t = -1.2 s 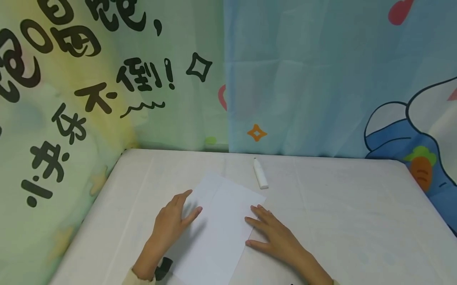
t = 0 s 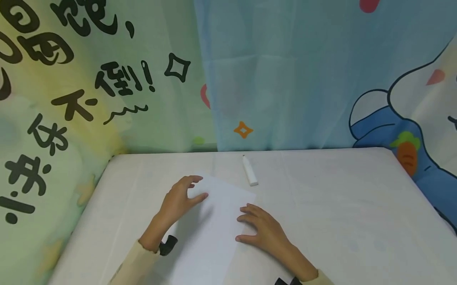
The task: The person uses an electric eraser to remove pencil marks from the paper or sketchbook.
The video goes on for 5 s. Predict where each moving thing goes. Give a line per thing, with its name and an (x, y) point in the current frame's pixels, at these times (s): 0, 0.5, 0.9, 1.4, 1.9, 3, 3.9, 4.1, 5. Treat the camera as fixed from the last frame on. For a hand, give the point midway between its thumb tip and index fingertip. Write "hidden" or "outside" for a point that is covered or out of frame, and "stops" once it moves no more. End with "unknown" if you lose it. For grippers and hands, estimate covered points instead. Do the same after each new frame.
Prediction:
white electric eraser: (250, 171) (250, 171) (250, 171) (250, 171) (250, 171) (250, 172) (248, 166) (247, 165) (242, 163)
left hand: (221, 184) (229, 172) (237, 170) (248, 172) (256, 168) (263, 167) (256, 168) (255, 167) (254, 161)

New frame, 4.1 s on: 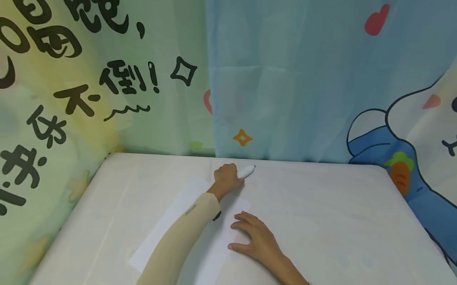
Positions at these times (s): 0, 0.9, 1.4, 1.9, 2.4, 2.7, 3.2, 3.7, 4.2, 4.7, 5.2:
white electric eraser: (245, 173) (240, 170) (239, 168) (243, 169) (241, 169) (237, 173) (226, 171) (217, 172) (203, 173) (193, 176) (190, 178)
left hand: (253, 175) (252, 169) (253, 164) (256, 164) (252, 163) (249, 165) (240, 162) (230, 162) (216, 162) (207, 164) (209, 170)

